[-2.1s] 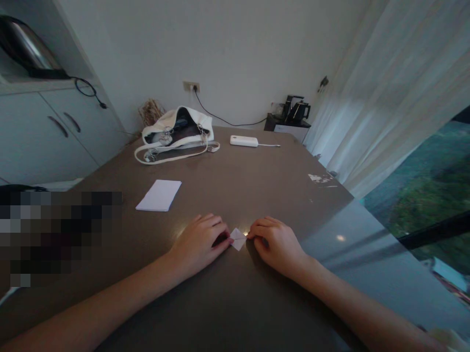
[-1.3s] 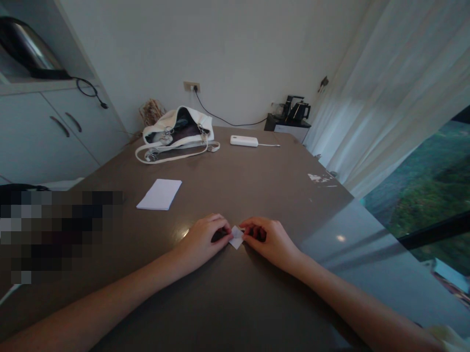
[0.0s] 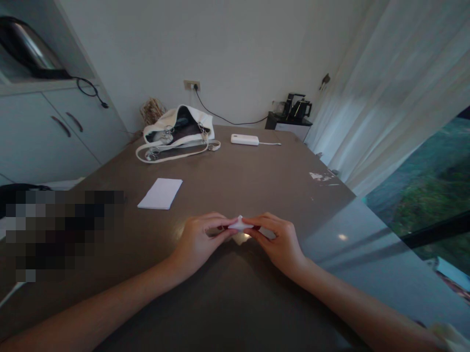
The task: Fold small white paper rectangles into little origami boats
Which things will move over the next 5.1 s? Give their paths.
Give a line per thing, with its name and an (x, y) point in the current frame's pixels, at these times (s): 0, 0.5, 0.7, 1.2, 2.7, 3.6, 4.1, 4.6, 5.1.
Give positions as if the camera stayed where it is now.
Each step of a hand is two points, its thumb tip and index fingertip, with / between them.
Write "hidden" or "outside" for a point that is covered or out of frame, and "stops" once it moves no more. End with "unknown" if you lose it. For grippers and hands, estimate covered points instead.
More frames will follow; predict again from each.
folded white origami paper: (240, 225) (240, 226) (239, 228) (241, 228) (243, 234) (237, 240) (236, 239) (241, 230) (241, 232)
left hand: (237, 230)/(241, 220) (238, 229)/(240, 227) (240, 231)/(241, 227) (239, 230)/(243, 229) (238, 232)/(237, 246) (241, 234)/(238, 240) (240, 228)/(236, 234) (240, 229)/(237, 238) (243, 236)/(243, 228)
right hand: (246, 229)/(240, 220) (244, 228)/(242, 225) (243, 229)/(240, 227) (245, 227)/(242, 227) (247, 222)/(248, 231) (236, 246)/(244, 257) (238, 242)/(242, 252) (242, 234)/(245, 245) (242, 231)/(243, 231)

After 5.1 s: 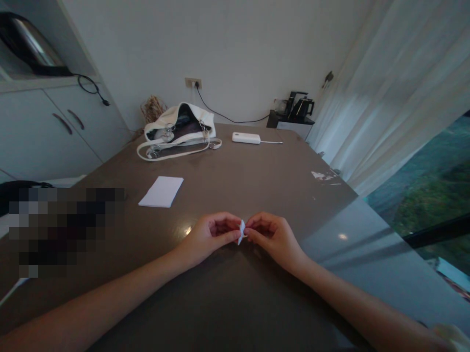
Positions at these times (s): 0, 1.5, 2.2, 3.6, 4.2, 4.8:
folded white origami paper: (242, 231) (243, 230) (242, 234) (244, 231) (242, 241) (245, 233)
left hand: (244, 236)/(244, 227) (244, 233)/(243, 228) (244, 237)/(234, 231) (243, 236)/(238, 246) (239, 238)/(239, 242) (238, 229)/(238, 232)
right hand: (243, 231)/(244, 230) (245, 232)/(241, 230) (239, 241)/(240, 241) (240, 238)/(243, 250) (244, 235)/(242, 239) (251, 229)/(249, 230)

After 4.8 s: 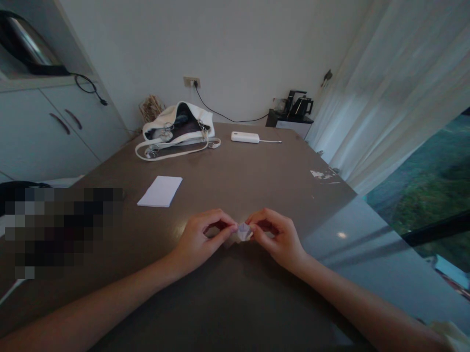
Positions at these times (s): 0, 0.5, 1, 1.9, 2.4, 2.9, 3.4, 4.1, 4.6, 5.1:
left hand: (237, 228)/(237, 231) (234, 217)/(232, 219) (241, 236)/(241, 227) (241, 234)/(236, 227) (243, 233)/(239, 237) (241, 231)/(233, 241) (239, 234)/(235, 247) (236, 227)/(232, 244) (238, 231)/(236, 240) (241, 231)/(236, 242)
right hand: (250, 228)/(248, 229) (246, 235)/(242, 229) (246, 230)/(247, 233) (240, 234)/(242, 242) (244, 231)/(249, 242) (242, 229)/(246, 242) (241, 228)/(247, 240) (242, 228)/(242, 238) (239, 235)/(242, 242) (240, 232)/(241, 238)

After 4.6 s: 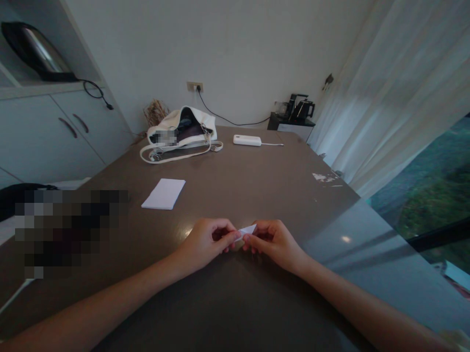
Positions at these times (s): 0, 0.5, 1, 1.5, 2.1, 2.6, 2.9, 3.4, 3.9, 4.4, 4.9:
folded white origami paper: (243, 233) (242, 232) (248, 231) (246, 231) (243, 228) (245, 228) (246, 229) (239, 232) (243, 236) (244, 242) (244, 247)
left hand: (241, 234)/(239, 243) (244, 234)/(239, 244) (243, 235)/(244, 230) (245, 235)/(243, 232) (244, 232)/(239, 230) (243, 233)/(239, 232) (245, 237)/(244, 228) (242, 235)/(243, 232) (246, 235)/(247, 233) (246, 243)/(246, 239) (246, 250)/(243, 245)
right hand: (242, 237)/(245, 245) (243, 234)/(244, 241) (245, 237)/(242, 228) (251, 231)/(262, 231) (247, 232)/(244, 231) (246, 231)/(246, 236) (246, 232)/(246, 240) (244, 237)/(240, 236) (248, 241)/(240, 233) (247, 244)/(241, 238) (247, 247)/(241, 244)

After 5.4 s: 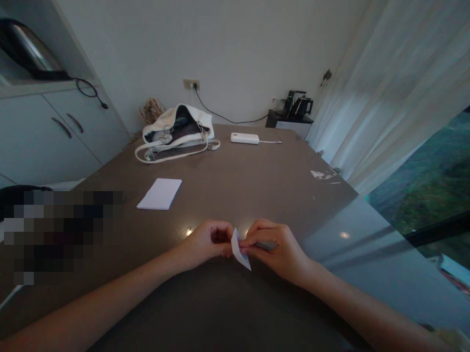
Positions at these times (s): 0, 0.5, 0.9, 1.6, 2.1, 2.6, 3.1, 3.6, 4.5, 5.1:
folded white origami paper: (239, 250) (239, 247) (238, 242) (238, 259) (239, 255) (241, 241) stops
left hand: (241, 253)/(235, 247) (241, 251)/(234, 245) (239, 244)/(237, 243) (240, 262)/(234, 254) (241, 255)/(238, 256) (242, 242)/(242, 240) (243, 235)/(240, 231) (243, 236)/(243, 228) (240, 233)/(236, 233) (238, 226)/(235, 234)
right hand: (242, 249)/(239, 249) (244, 246)/(240, 247) (244, 243)/(242, 245) (241, 263)/(232, 259) (242, 260)/(232, 257) (245, 244)/(242, 240) (248, 239)/(244, 239) (243, 236)/(244, 223) (244, 232)/(241, 225) (248, 226)/(248, 231)

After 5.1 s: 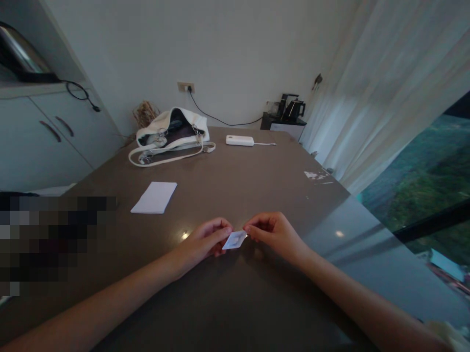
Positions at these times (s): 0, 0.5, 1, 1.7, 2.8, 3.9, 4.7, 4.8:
folded white origami paper: (235, 241) (297, 181) stops
flat white paper sheet: (154, 198) (154, 198) (154, 198) (154, 198) (157, 196) (169, 181) (233, 232) (236, 229)
left hand: (234, 227)/(231, 235) (228, 222)/(227, 234) (227, 223)/(227, 235) (226, 224)/(226, 234) (161, 204)/(152, 204) (164, 186)/(171, 182) (222, 219)/(221, 210) (224, 223)/(221, 217)
right hand: (244, 227)/(244, 232) (303, 178)/(303, 183) unknown

